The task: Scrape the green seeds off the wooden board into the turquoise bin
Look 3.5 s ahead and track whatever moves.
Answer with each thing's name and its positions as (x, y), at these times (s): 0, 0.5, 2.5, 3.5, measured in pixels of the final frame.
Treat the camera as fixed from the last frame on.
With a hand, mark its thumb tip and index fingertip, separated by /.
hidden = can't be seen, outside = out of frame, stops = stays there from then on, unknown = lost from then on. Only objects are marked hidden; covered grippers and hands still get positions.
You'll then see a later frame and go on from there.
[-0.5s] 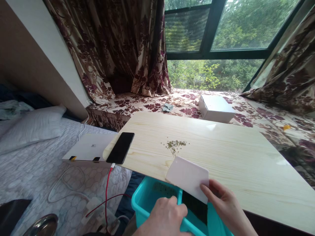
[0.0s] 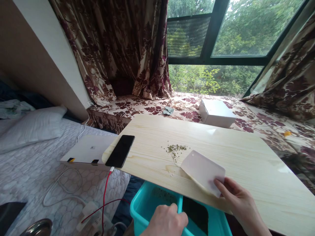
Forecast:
translucent white plastic scraper: (203, 172) (179, 178) (207, 162) (223, 181)
right hand: (214, 179)/(212, 177) (191, 184)/(188, 182) (220, 168)/(216, 166) (237, 192)/(234, 189)

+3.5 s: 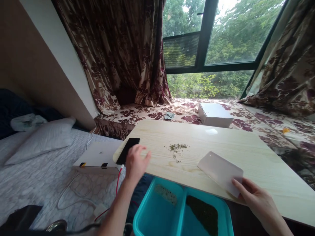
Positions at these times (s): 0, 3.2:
left hand: (149, 155)/(147, 152) (126, 137)/(127, 135)

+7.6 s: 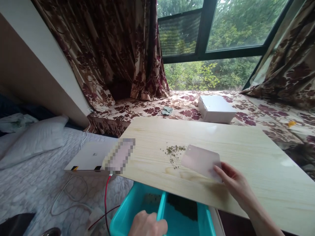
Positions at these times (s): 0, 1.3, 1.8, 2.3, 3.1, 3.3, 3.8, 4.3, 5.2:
translucent white plastic scraper: (201, 162) (198, 163) (196, 165) (195, 164) (194, 164) (195, 163) (195, 166) (196, 167) (186, 169)
right hand: (214, 165)/(211, 164) (208, 165)/(207, 165) (207, 167)/(205, 167) (206, 165)/(204, 166) (204, 165)/(204, 168) (205, 166)/(205, 168) (205, 166)/(204, 168) (205, 167)/(203, 167) (198, 173)/(196, 174)

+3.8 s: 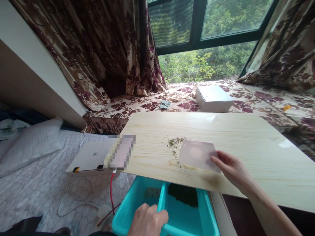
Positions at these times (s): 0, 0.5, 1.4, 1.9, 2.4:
translucent white plastic scraper: (198, 155) (200, 156) (190, 160) (208, 157) (194, 162)
turquoise two-compartment bin: (162, 205) (163, 205) (160, 206) (177, 202) (184, 202)
left hand: outside/(161, 225) outside/(162, 226) outside/(160, 227) (169, 227)/(170, 229) (180, 223)/(181, 229)
right hand: (209, 155)/(208, 157) (209, 156)/(207, 156) (202, 162)/(200, 164) (220, 162)/(218, 159) (206, 166)/(203, 166)

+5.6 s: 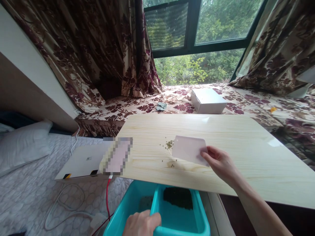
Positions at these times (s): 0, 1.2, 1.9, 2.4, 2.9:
translucent white plastic scraper: (190, 149) (193, 160) (192, 159) (181, 172) (166, 160)
turquoise two-compartment bin: (156, 210) (153, 213) (152, 213) (147, 210) (144, 211)
left hand: (169, 235)/(156, 233) outside/(155, 233) outside/(153, 234) (152, 233)/outside outside/(144, 235)
right hand: (201, 152)/(200, 154) (205, 162)/(202, 164) (203, 161)/(200, 160) (192, 168)/(191, 171) (175, 162)/(176, 165)

